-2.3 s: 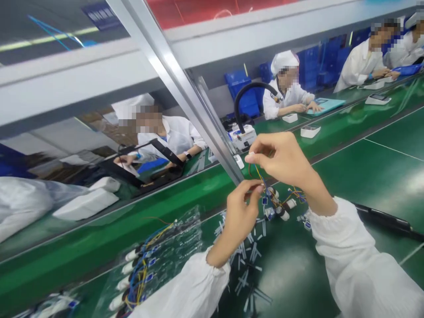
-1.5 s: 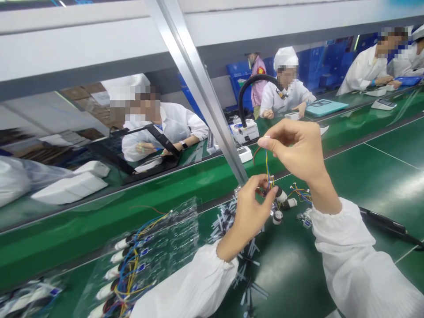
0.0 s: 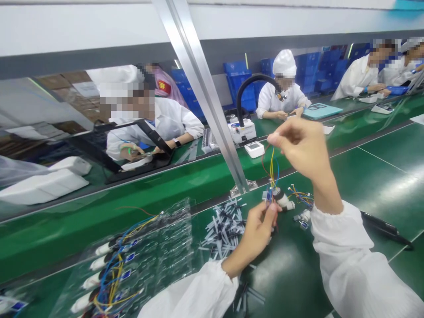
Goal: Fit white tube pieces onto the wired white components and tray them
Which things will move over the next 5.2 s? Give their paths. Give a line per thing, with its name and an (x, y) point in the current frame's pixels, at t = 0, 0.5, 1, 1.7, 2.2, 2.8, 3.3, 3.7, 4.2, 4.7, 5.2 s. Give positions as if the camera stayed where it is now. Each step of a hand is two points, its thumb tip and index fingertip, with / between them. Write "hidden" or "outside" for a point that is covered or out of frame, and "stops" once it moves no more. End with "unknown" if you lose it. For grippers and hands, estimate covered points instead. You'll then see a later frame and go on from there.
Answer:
white cylindrical pump with coloured wires: (282, 200) (281, 191) (275, 202) (268, 203) (264, 205) (256, 213) (257, 203) (259, 210) (261, 212) (258, 214) (258, 203)
white cylindrical pump with coloured wires: (274, 244) (270, 231) (269, 233) (271, 241) (271, 244) (269, 243) (268, 238) (268, 239) (266, 239) (266, 240) (263, 240)
left hand: (278, 203)/(281, 214) (271, 199)/(276, 210) (269, 197)/(275, 208) (273, 201)/(270, 199) (275, 203)/(273, 205) (267, 200)/(269, 207) (263, 196)/(265, 203) (266, 200)/(266, 207) (270, 204)/(274, 207) (265, 202)/(267, 209) (256, 197)/(260, 203)
right hand: (271, 134)/(278, 141) (273, 141)/(281, 148) (275, 143)/(282, 150) (265, 160)/(273, 166) (259, 166)/(265, 174) (251, 180)/(256, 191) (267, 161)/(271, 167) (260, 171)/(266, 179) (258, 174)/(264, 182) (255, 175)/(260, 183) (272, 158)/(276, 164)

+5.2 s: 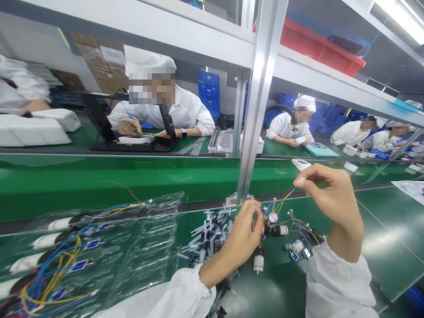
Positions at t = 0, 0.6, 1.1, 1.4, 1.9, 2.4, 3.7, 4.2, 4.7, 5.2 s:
white cylindrical pump with coloured wires: (273, 217) (279, 218) (284, 217) (284, 222) (283, 221) (279, 214) (297, 231) (299, 226) (301, 218) (301, 232)
left hand: (261, 213)/(262, 220) (267, 216)/(264, 223) (273, 213)/(265, 219) (275, 219)/(272, 220) (272, 219)/(271, 225) (273, 222)/(271, 219) (281, 224)/(277, 227) (281, 229)/(280, 232) (273, 212)/(270, 222) (290, 238)/(280, 237)
right hand: (296, 180)/(298, 186) (299, 173)/(304, 178) (305, 167)/(310, 172) (303, 167)/(308, 171) (300, 164)/(305, 169) (300, 162)/(303, 166) (324, 181)/(332, 187) (351, 166)/(352, 171) (365, 169)/(366, 174) (336, 171)/(341, 174)

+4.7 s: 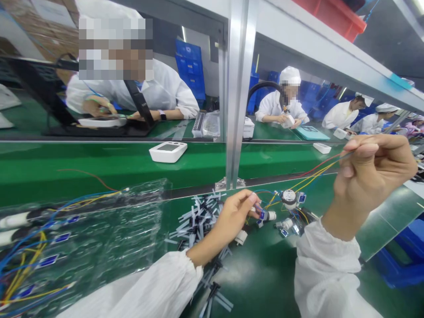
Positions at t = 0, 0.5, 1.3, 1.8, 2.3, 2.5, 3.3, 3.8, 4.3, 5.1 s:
white cylindrical pump with coloured wires: (289, 199) (288, 212) (273, 195) (267, 190) (264, 187) (281, 175) (278, 210) (278, 222) (273, 223) (263, 226)
white cylindrical pump with coloured wires: (241, 237) (241, 240) (240, 245) hidden hidden hidden (237, 250) stops
left hand: (261, 195)/(259, 204) (279, 219)/(269, 218) (271, 205)/(265, 209) (265, 201)/(263, 205) (264, 203)/(265, 208) (270, 213)/(271, 221) (266, 201)/(275, 199) (274, 212)/(278, 230) (270, 214)/(270, 234) (271, 206)/(268, 223)
right hand: (360, 142)/(359, 149) (327, 147)/(333, 151) (286, 130)/(288, 140) (277, 138)/(277, 142) (279, 141)/(278, 143) (292, 139)/(292, 142) (316, 126)/(308, 141) (308, 125)/(302, 140) (294, 126)/(290, 140) (288, 131)/(285, 143)

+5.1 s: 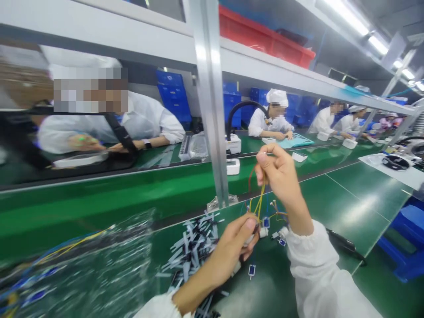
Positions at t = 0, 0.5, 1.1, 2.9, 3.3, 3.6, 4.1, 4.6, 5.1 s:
white cylindrical pump with coloured wires: (250, 236) (174, 211) (57, 173) outside (37, 196) (62, 194) (77, 199) (85, 198) (90, 198)
white tube piece with black connector: hidden hidden hidden (178, 213) (126, 172) (147, 169) (130, 177) (131, 177) (131, 181)
left hand: (258, 216)/(259, 233) (227, 206)/(261, 216) (16, 157)/(53, 155) outside outside/(69, 188) (25, 143)/(90, 191) (63, 154)/(102, 196) (65, 157)/(96, 191) (80, 162)/(98, 199)
right hand: (257, 149)/(261, 157) (228, 203)/(236, 207) (209, 233)/(204, 222) (171, 219)/(182, 217) (124, 179)/(123, 157) (148, 170)/(135, 178) (107, 193)/(93, 199) (107, 189)/(101, 199) (111, 188)/(110, 202)

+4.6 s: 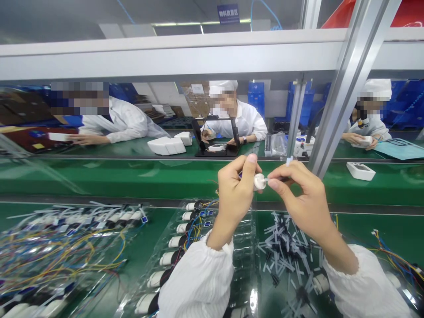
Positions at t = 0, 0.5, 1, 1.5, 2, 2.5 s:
white cylindrical pump with coloured wires: (260, 182) (261, 182) (261, 185) (262, 182) (263, 180) (259, 172)
white tube piece with black connector: (284, 173) (281, 175) (278, 175) (277, 176) (280, 172) (276, 159)
left hand: (257, 153)/(261, 177) (260, 157)/(262, 183) (261, 160)/(260, 185) (261, 167)/(255, 188) (262, 161)/(261, 179) (256, 158)/(258, 167)
right hand: (270, 179)/(269, 185) (270, 178)/(270, 188) (270, 178)/(267, 190) (269, 182)/(263, 194) (274, 178)/(270, 164) (286, 161)/(286, 152)

